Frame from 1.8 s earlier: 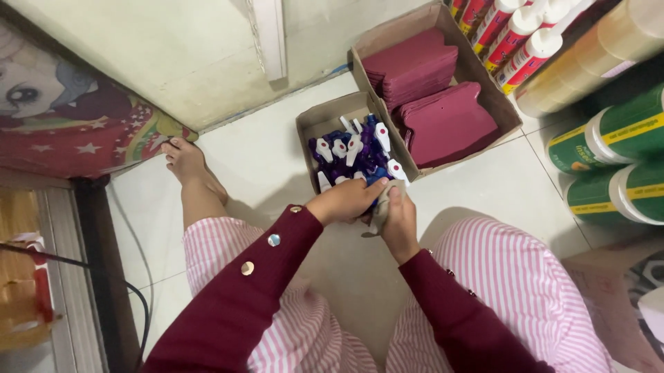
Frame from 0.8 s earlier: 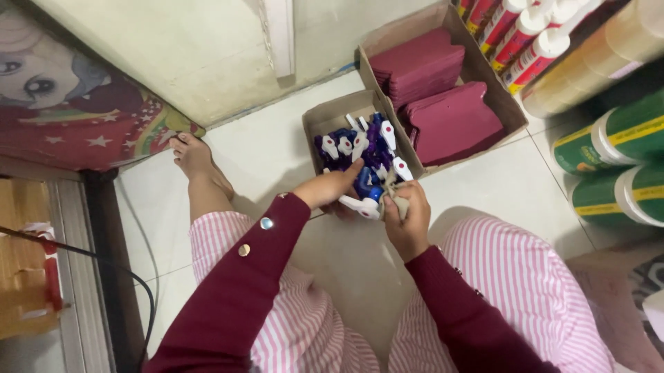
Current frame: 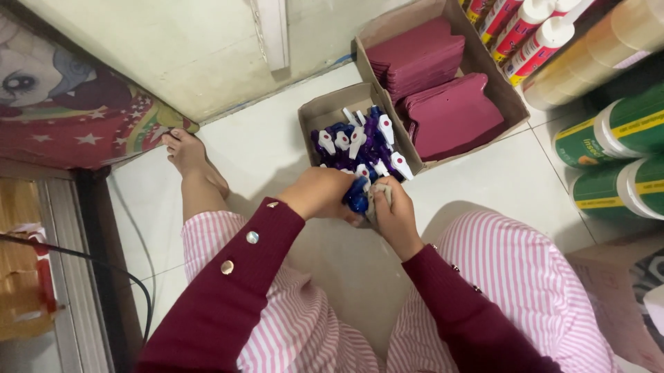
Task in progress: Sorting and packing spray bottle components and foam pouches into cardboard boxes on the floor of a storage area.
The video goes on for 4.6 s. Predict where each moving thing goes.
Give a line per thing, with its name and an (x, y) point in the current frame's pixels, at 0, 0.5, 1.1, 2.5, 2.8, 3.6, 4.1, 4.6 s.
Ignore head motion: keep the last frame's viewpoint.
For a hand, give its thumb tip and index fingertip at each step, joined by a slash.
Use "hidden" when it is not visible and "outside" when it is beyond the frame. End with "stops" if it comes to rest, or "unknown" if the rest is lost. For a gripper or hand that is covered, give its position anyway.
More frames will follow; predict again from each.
blue plastic tap with white handle: (358, 195) (370, 182) (372, 206) (371, 155) (377, 176) (388, 195) (337, 136) (337, 135)
beige cleaning cloth: (378, 199) (384, 203) (384, 185) (415, 164) (389, 186) (403, 183) (435, 178) (427, 180)
left hand: (357, 229)/(349, 193) (367, 167)/(355, 160) (372, 200)/(369, 194) (366, 160)/(354, 143) (378, 192)/(365, 178) (383, 207)/(385, 183) (331, 132)/(316, 126) (329, 154)/(317, 144)
right hand: (380, 188)/(374, 192) (392, 183)/(384, 182) (380, 177)/(380, 177) (458, 156)/(428, 141) (392, 171)/(399, 157) (418, 162)/(402, 167) (448, 164)/(441, 160) (436, 166)/(427, 159)

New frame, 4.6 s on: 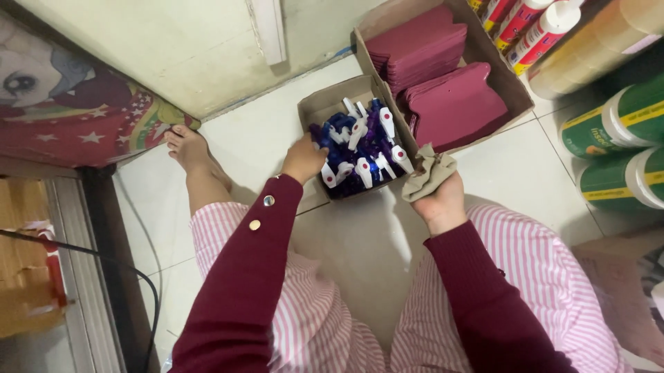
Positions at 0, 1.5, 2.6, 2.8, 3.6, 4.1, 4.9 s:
beige cleaning cloth: (427, 173) (393, 215) (392, 358) outside (236, 295) (224, 346) outside
small cardboard box of blue and purple taps: (355, 137) (344, 218) outside outside (162, 371) outside outside
left hand: (329, 148)/(318, 138) (325, 253)/(304, 235) outside outside (156, 372)/(164, 362) outside outside
right hand: (437, 159)/(428, 152) (389, 225)/(397, 206) (362, 356)/(350, 301) outside (229, 316)/(235, 285) (247, 328)/(254, 318) outside

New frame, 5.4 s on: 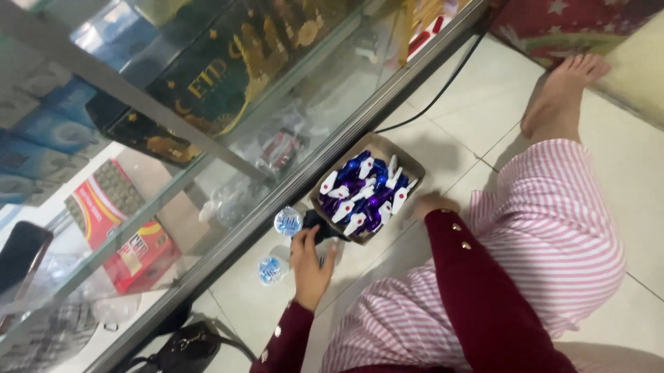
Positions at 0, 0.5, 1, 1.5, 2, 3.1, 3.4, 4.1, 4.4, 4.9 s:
beige cleaning cloth: (400, 196) (410, 173) (406, 194) (597, 249) outside (572, 270) outside (662, 315) (660, 315) outside
small cardboard box of blue and purple taps: (364, 190) (362, 188) (355, 200) (355, 208) hidden hidden hidden hidden hidden hidden
large cardboard box: outside outside outside outside outside (615, 270) stops
stack of flat maroon pieces: outside outside outside outside outside (576, 290) (580, 292) (589, 294) (594, 294) (619, 286)
left hand: (335, 247)/(318, 226) (289, 234)/(301, 222) (289, 280)/(285, 265) (365, 216)/(366, 208) outside (638, 267)/(633, 252) (599, 267)/(590, 244) outside/(637, 272) outside/(631, 242) outside/(651, 256)
right hand: (425, 221)/(425, 200) (409, 186)/(419, 161) (403, 210)/(403, 180) (407, 203)/(409, 173) outside (576, 278)/(559, 272) outside (644, 289)/(645, 285) (642, 289)/(645, 281) (658, 307)/outside

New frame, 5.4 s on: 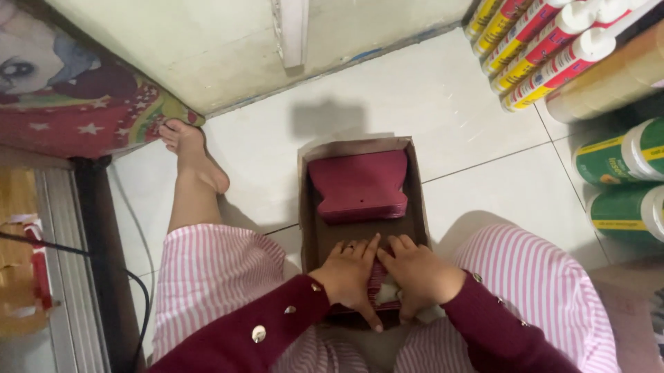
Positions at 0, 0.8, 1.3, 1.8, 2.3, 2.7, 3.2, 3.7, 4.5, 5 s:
beige cleaning cloth: (388, 294) (444, 241) (493, 196) (586, 186) outside (628, 171) (419, 245) (371, 252) (383, 240) (383, 239)
stack of flat maroon pieces: (378, 280) (343, 253) (413, 182) (497, 145) (527, 170) (529, 159) (548, 174) stops
left hand: (379, 334)/(378, 233) (334, 293)/(331, 224) (425, 244)/(417, 147) (574, 159)/(534, 98) (592, 164)/(557, 149) (573, 177)/(537, 135) (351, 199)/(341, 183) (344, 214)/(344, 182) (328, 180)/(328, 194) (308, 174)/(324, 195)
right hand: (405, 325)/(377, 248) (356, 296)/(364, 220) (449, 234)/(474, 163) (627, 121)/(579, 148) outside outside (430, 211)/(409, 206) (382, 222)/(372, 221) (399, 218)/(392, 219) (405, 193)/(396, 203)

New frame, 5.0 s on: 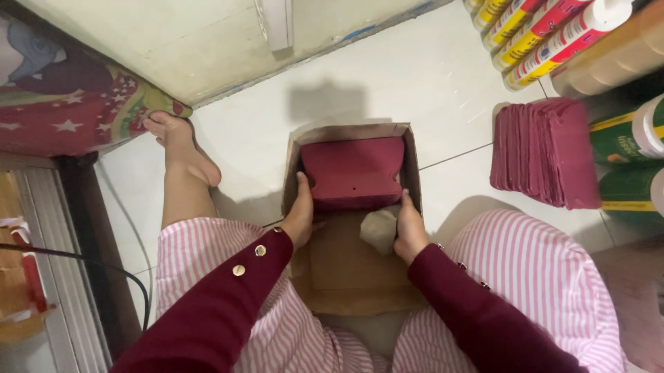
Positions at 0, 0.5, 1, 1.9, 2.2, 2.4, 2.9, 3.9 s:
beige cleaning cloth: (379, 230) (384, 219) (387, 203) (474, 211) (535, 182) (533, 174) (482, 178) (529, 174)
stack of flat maroon pieces: (354, 173) (350, 166) (351, 150) (406, 121) (498, 102) (507, 98) (448, 86) (446, 91)
left hand: (297, 165)/(316, 186) (285, 175)/(316, 188) (296, 137)/(312, 169) (393, 169)/(348, 160) (470, 111)/(451, 131) (468, 95)/(456, 117) (421, 102)/(390, 103) (324, 147)/(314, 142)
right hand: (401, 182)/(392, 191) (403, 185)/(384, 192) (408, 155)/(384, 170) (494, 155)/(465, 134) (582, 118)/(542, 119) (573, 116)/(542, 120) (489, 132)/(515, 122) (542, 130)/(582, 115)

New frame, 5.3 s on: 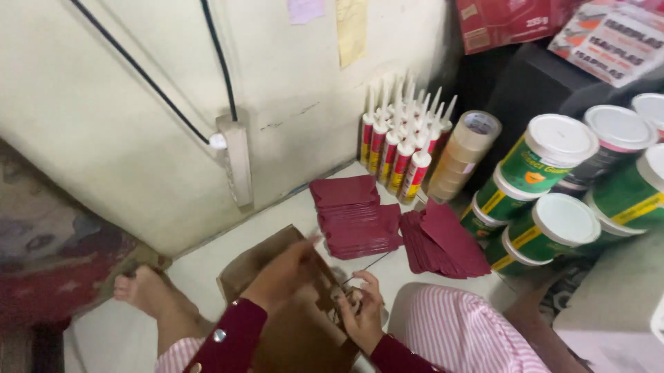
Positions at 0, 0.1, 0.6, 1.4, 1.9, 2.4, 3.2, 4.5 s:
beige cleaning cloth: (348, 300) (363, 308) (357, 286) (369, 253) (329, 265) (357, 257) (318, 294) (315, 277)
single flat maroon piece: hidden (281, 217) (313, 251) (334, 269) (347, 257) (324, 289) (315, 236) (301, 233)
left hand: (316, 264)/(322, 239) (279, 236)/(283, 240) (315, 249)/(321, 240) (332, 248)/(351, 261) (319, 233)/(324, 253) (311, 266)/(295, 269) (281, 226)/(308, 231) (267, 214)/(298, 219)
right hand: (343, 296)/(359, 283) (319, 327)/(313, 305) (371, 251)/(365, 255) (379, 257)/(392, 219) (316, 292)/(319, 259) (346, 258)/(355, 234) (319, 296)/(311, 275) (317, 289)/(310, 268)

